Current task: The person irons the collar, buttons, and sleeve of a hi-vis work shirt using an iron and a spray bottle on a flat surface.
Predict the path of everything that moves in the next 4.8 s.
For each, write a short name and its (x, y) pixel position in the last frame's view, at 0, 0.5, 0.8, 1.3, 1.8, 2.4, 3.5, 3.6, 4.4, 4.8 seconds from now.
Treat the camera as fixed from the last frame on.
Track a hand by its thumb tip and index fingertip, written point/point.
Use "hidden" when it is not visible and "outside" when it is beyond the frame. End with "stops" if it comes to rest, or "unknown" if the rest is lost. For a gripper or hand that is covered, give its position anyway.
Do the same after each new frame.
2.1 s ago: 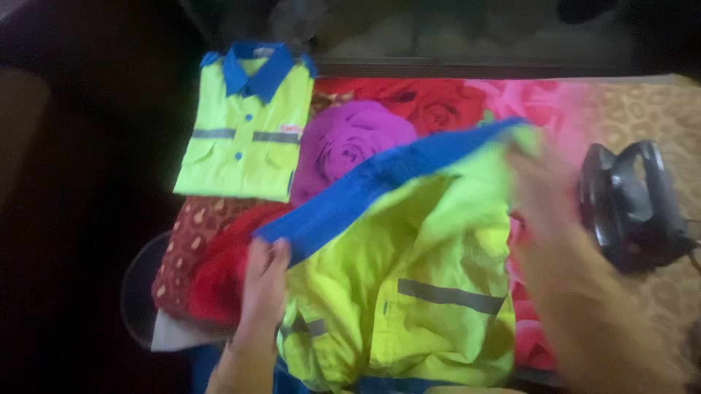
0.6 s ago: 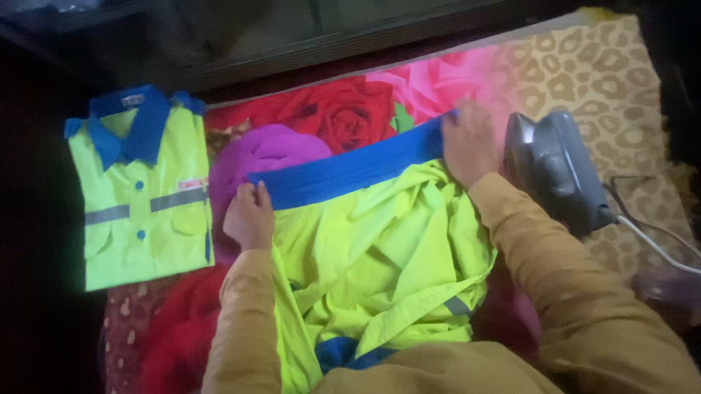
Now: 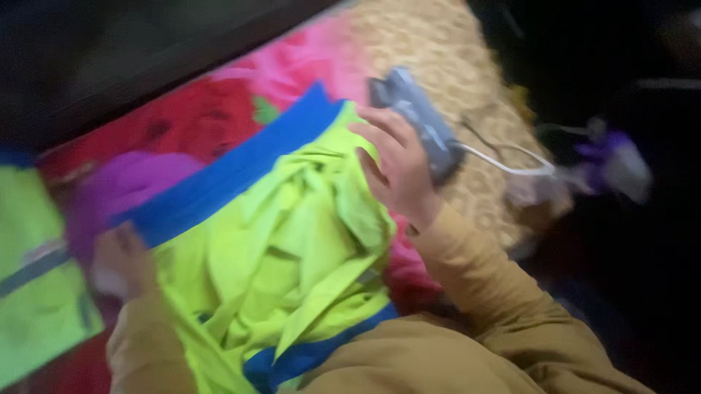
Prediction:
hi-vis yellow and blue long-sleeved work shirt: (274, 241) (273, 226) (275, 233) (297, 245) (287, 243) (283, 243) (280, 248) (290, 242) (280, 243) (279, 241)
grey electric iron: (422, 120) (422, 120) (422, 120) (422, 120) (422, 120) (422, 120) (405, 136) (405, 121) (265, 133) (245, 133)
clear spray bottle with purple nozzle: (570, 178) (575, 181) (578, 190) (338, 195) (354, 173) (485, 161) (560, 191) (560, 191) hidden hidden
left hand: (128, 228)/(126, 239) (170, 242)/(160, 247) (168, 230)/(153, 234) (152, 238)/(137, 238) (144, 238)/(130, 239) (145, 242)/(133, 240) (123, 242)/(124, 242) (137, 237)/(136, 242) (134, 223)/(122, 234) (125, 225)/(116, 231)
right hand: (363, 151)/(358, 131) (593, 189)/(664, 162) (598, 161)/(610, 147) (268, 205)/(242, 190) (294, 167)/(281, 159) (474, 152)/(457, 131) (404, 122)/(421, 109) (397, 105)/(415, 101) (240, 159)/(245, 130) (214, 166)/(222, 135)

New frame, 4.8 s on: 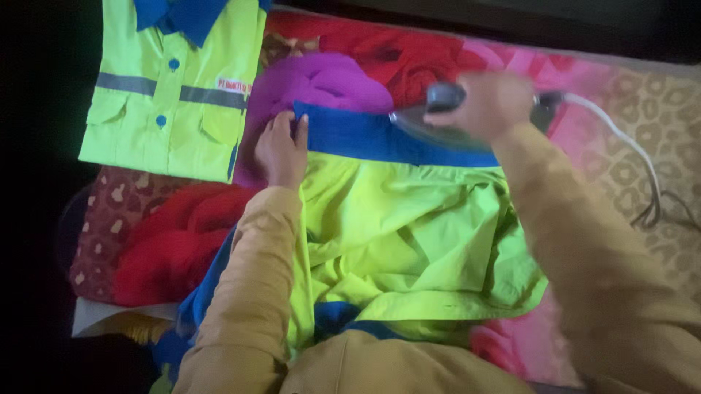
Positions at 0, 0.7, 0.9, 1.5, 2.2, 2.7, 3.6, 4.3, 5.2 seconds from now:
hi-vis yellow and blue long-sleeved work shirt: (411, 230) (396, 231) (387, 229) (385, 232) (408, 234) (410, 233) (405, 234) (411, 237) (405, 235)
grey electric iron: (471, 118) (371, 120) (359, 104) (338, 97) (554, 149) (595, 152) (431, 149) (509, 155) outside
left hand: (306, 121)/(293, 119) (286, 111)/(282, 107) (269, 113)/(269, 103) (263, 120)/(260, 98) (333, 142)/(327, 105) (334, 141)/(329, 104) (323, 132)/(313, 93) (329, 142)/(318, 102) (325, 147)/(308, 136)
right hand: (424, 128)/(453, 106) (336, 130)/(362, 101) (322, 120)/(348, 90) (309, 106)/(336, 78) (514, 153)/(555, 129) (542, 149)/(588, 133) (397, 157)/(422, 132) (438, 157)/(467, 136) (533, 158)/(537, 150)

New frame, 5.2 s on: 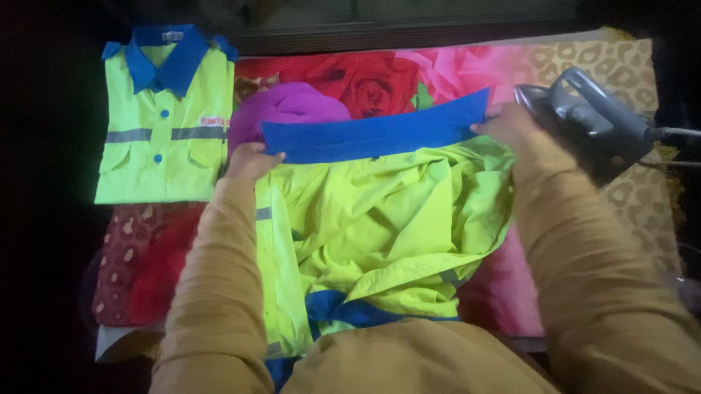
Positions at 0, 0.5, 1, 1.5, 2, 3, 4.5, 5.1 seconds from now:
hi-vis yellow and blue long-sleeved work shirt: (372, 224) (352, 152) (357, 188) (336, 178) (330, 182) (327, 188) (324, 193) (332, 180)
grey electric iron: (586, 123) (586, 123) (586, 123) (562, 120) (363, 159) (394, 157) (314, 167) (487, 165)
left hand: (283, 158)/(269, 152) (119, 6)/(129, 10) (240, 209)/(244, 192) (234, 187)/(247, 209) (257, 171)/(237, 189) (257, 171)/(238, 187) (252, 173)/(239, 181) (250, 177)/(236, 186)
right hand: (469, 130)/(474, 123) (567, 48)/(566, 36) (513, 170)/(505, 165) (570, 73)/(604, 88) (340, 170)/(369, 152) (368, 176)/(391, 158) (305, 184)/(327, 158) (465, 164)/(502, 151)

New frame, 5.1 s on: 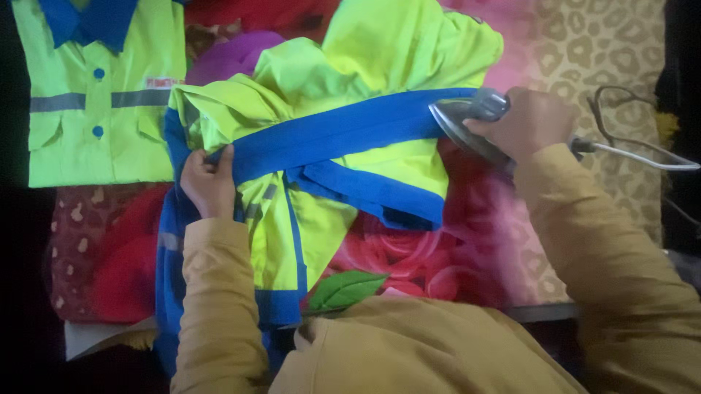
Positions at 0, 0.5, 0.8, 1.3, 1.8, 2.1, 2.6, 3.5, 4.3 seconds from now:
hi-vis yellow and blue long-sleeved work shirt: (323, 148) (329, 149) (330, 147) (323, 144) (319, 142) (316, 145) (318, 150) (311, 171) (299, 170)
grey electric iron: (498, 131) (579, 109) (579, 109) (579, 109) (579, 109) (565, 98) (520, 108) (299, 139) (272, 137)
left hand: (231, 149)/(216, 160) (288, 178)/(282, 156) (269, 153)/(264, 147) (242, 138)/(226, 148) (241, 142)/(223, 145) (238, 141)/(222, 149) (239, 142)/(218, 154) (224, 138)/(220, 147) (219, 149)/(214, 148)
right hand: (470, 128)/(510, 112) (464, 146)/(464, 132) (453, 102)/(448, 97) (453, 76)/(467, 66) (541, 76)/(559, 61) (552, 87)/(602, 79) (490, 104)/(538, 85) (279, 147)/(310, 117) (273, 144)/(292, 114)

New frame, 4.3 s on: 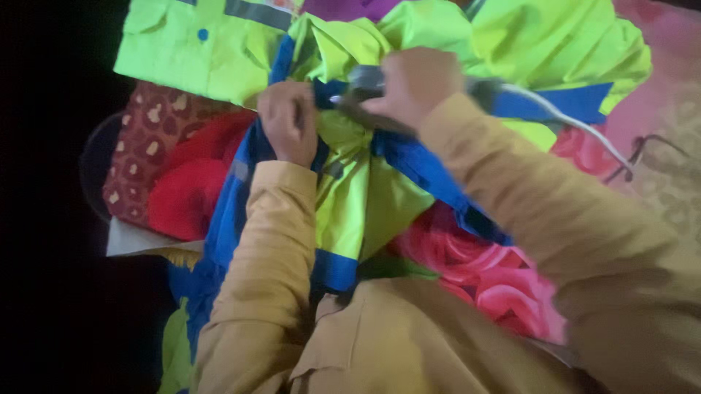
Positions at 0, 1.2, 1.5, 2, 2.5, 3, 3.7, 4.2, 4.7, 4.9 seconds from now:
hi-vis yellow and blue long-sleeved work shirt: (383, 142) (425, 130) (439, 145) (446, 143) (458, 118) (408, 149) (403, 156) (408, 159) (401, 156) (402, 153)
grey electric iron: (411, 98) outside stops
left hand: (308, 94)/(304, 91) (336, 112)/(339, 91) (304, 167)/(303, 156) (356, 61)/(338, 46) (367, 12)/outside (464, 163)/(457, 164) (472, 162)/(470, 170) (476, 167)/(472, 174) (468, 164)/(470, 169) (472, 168)/(475, 175)
right hand: (364, 106)/(394, 78) (577, 122)/(574, 110) (633, 196)/(633, 199) (663, 76)/(693, 80) (659, 50)/(668, 54) (508, 174)/(515, 168) (496, 181)/(496, 171) (494, 180)/(513, 176) (491, 179)/(489, 170) (492, 181)/(499, 173)

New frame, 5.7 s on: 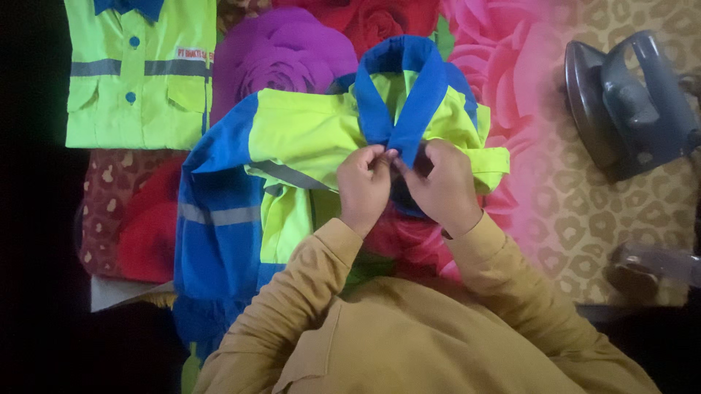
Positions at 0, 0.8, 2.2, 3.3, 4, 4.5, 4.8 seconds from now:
hi-vis yellow and blue long-sleeved work shirt: (325, 151) (328, 148) (395, 131) (362, 136) (370, 148) stops
left hand: (392, 150)/(386, 154) (390, 157)/(399, 158) (297, 14)/outside (385, 162)/(386, 142) (389, 102)/(386, 111) (390, 101)/(390, 108) (389, 100)/(391, 106)
right hand: (399, 162)/(412, 159) (417, 169)/(412, 155) (484, 3)/outside (411, 112)/(409, 105) (400, 117)/(403, 119) (402, 106)/(405, 107) (406, 105)/(406, 103)

